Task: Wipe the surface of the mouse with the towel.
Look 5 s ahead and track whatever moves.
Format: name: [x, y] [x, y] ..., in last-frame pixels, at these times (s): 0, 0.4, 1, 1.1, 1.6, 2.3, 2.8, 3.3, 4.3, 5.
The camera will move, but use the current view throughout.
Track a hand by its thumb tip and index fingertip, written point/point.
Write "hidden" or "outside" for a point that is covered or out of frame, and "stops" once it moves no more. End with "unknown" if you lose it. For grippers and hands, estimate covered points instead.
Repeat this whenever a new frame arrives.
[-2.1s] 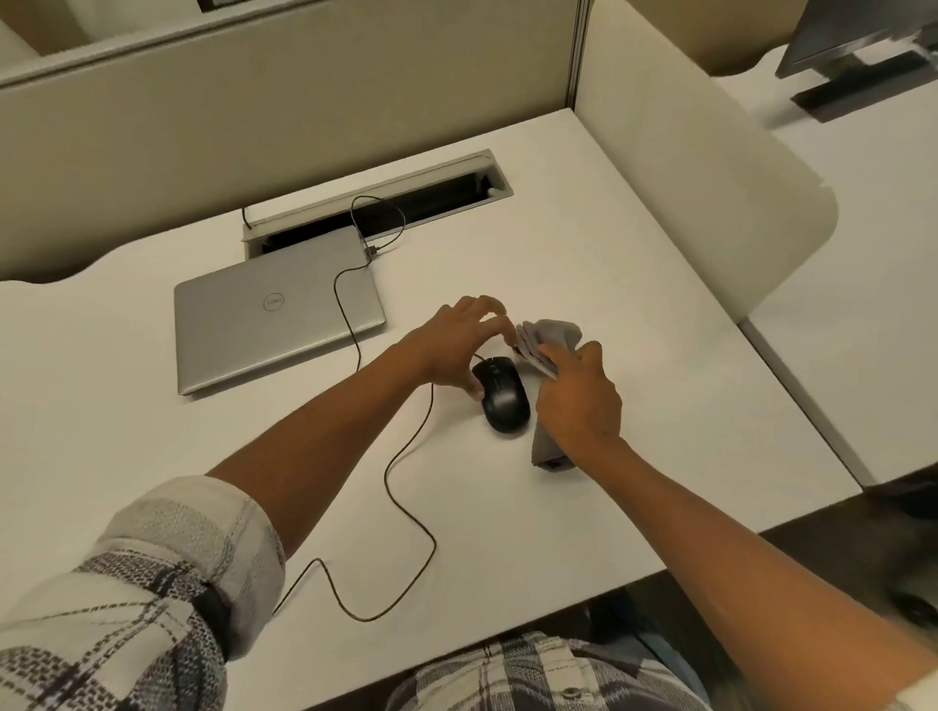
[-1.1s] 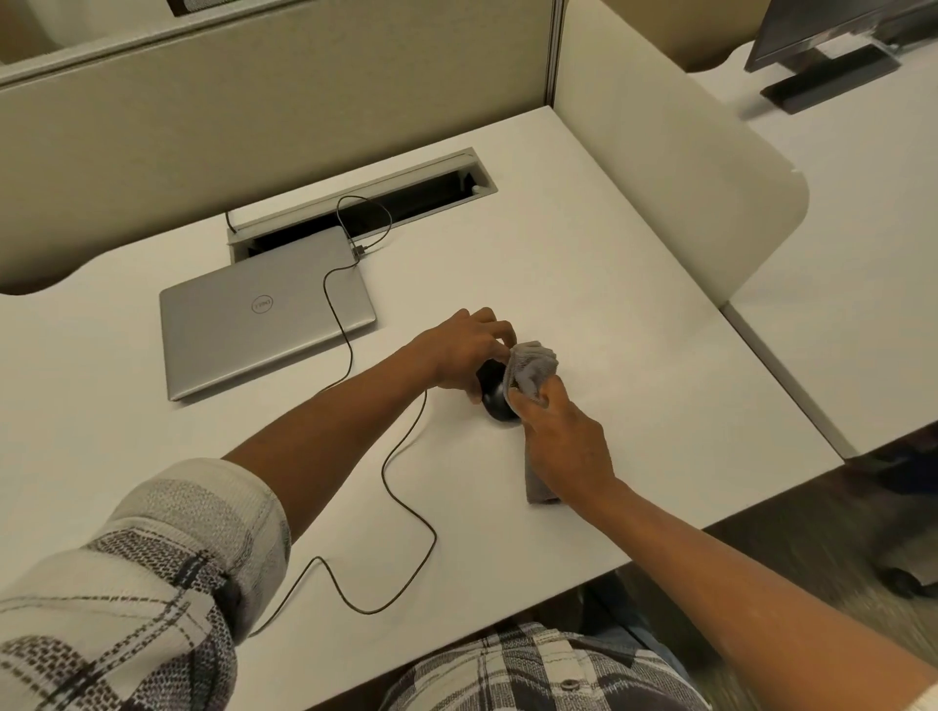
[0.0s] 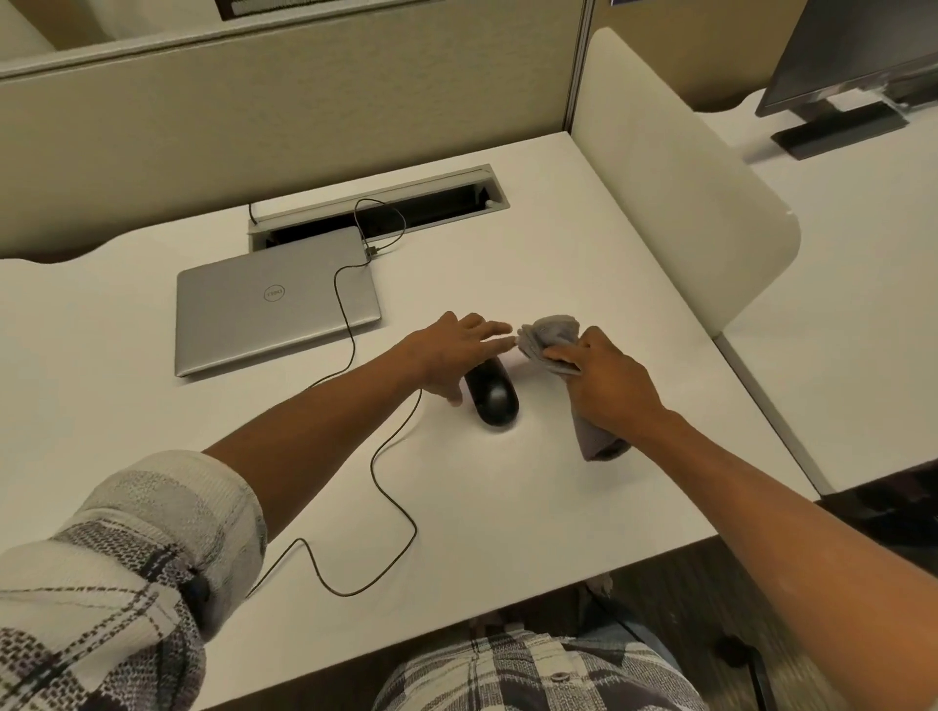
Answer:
gray towel: [564, 364] [534, 341] [488, 370] [485, 368] [475, 360] [480, 379] [476, 357] [505, 326] [507, 364] [506, 368]
left hand: [457, 396]/[512, 335] [520, 410]/[467, 389] [511, 411]/[472, 412] stops
right hand: [565, 375]/[547, 347] [529, 347]/[524, 310] [481, 358]/[489, 326] [478, 373]/[489, 330] [481, 356]/[468, 341] [525, 370]/[484, 386] [504, 347]/[460, 350] [539, 320]/[492, 313] [476, 362]/[466, 347] [472, 358]/[467, 341]

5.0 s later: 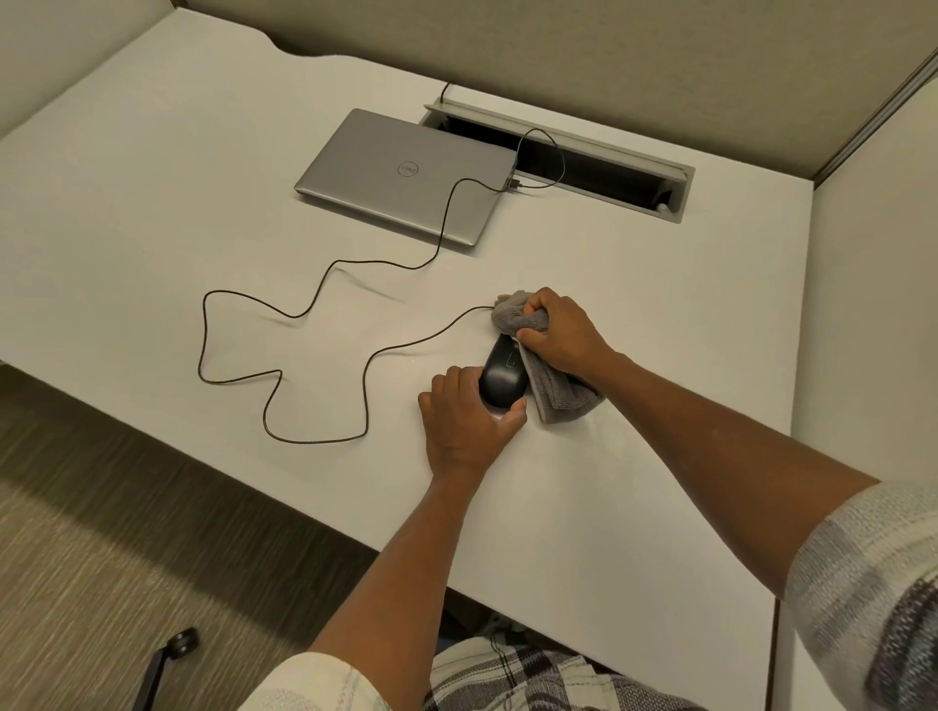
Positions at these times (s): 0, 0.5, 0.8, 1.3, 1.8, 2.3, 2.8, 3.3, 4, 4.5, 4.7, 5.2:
gray towel: [544, 367] [549, 363] [543, 380] [544, 384] [543, 385] [541, 366] [535, 379] [533, 383] [541, 388] [533, 393] [535, 390] [546, 428]
right hand: [519, 335]/[527, 317] [526, 331]/[533, 311] [521, 344]/[534, 326] [526, 344]/[541, 327] [524, 342]/[544, 329] [519, 329]/[548, 311] [515, 336]/[548, 314] [514, 341]/[536, 309] [516, 344]/[551, 327] [506, 348]/[548, 328] [520, 345]/[551, 320] [543, 420]/[517, 395]

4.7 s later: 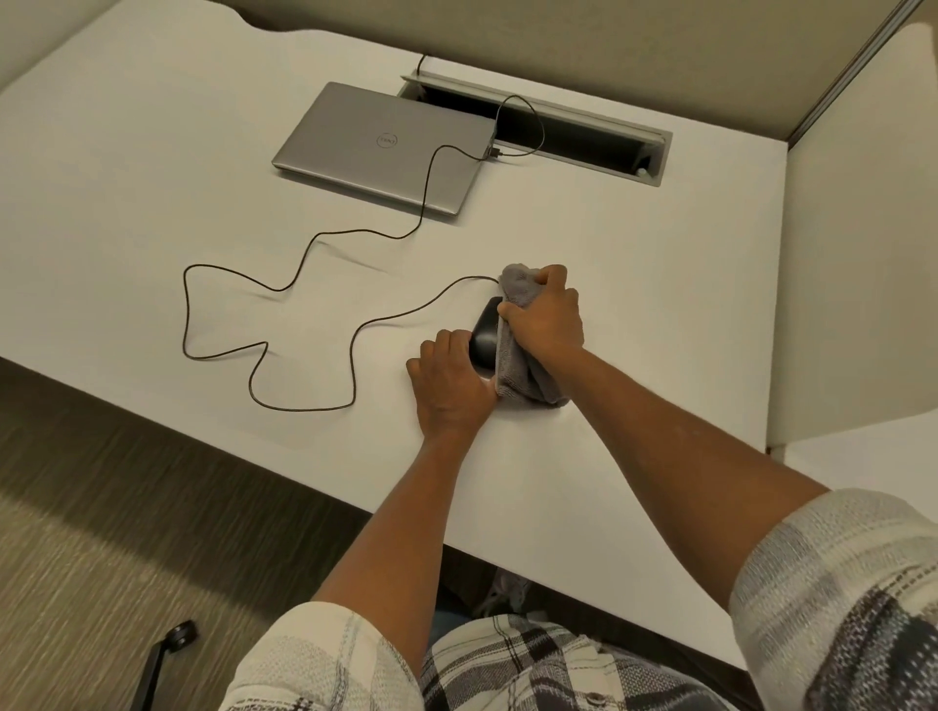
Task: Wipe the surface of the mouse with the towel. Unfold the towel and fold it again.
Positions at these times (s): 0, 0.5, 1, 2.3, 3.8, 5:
gray towel: [522, 352] [533, 385] [645, 326] [594, 524] [553, 383] [646, 230]
black wired mouse: [487, 337] [497, 325] [498, 324] [467, 326] [452, 332] [452, 332]
left hand: [501, 362]/[471, 353] [500, 368]/[470, 351] [518, 332]/[463, 308] [472, 352]/[436, 331] [502, 344]/[529, 352] [546, 219]/[584, 272]
right hand: [505, 306]/[535, 282] [530, 376]/[504, 354] [628, 315]/[666, 278] [595, 510]/[571, 460] [630, 332]/[604, 341] [689, 186]/[676, 186]

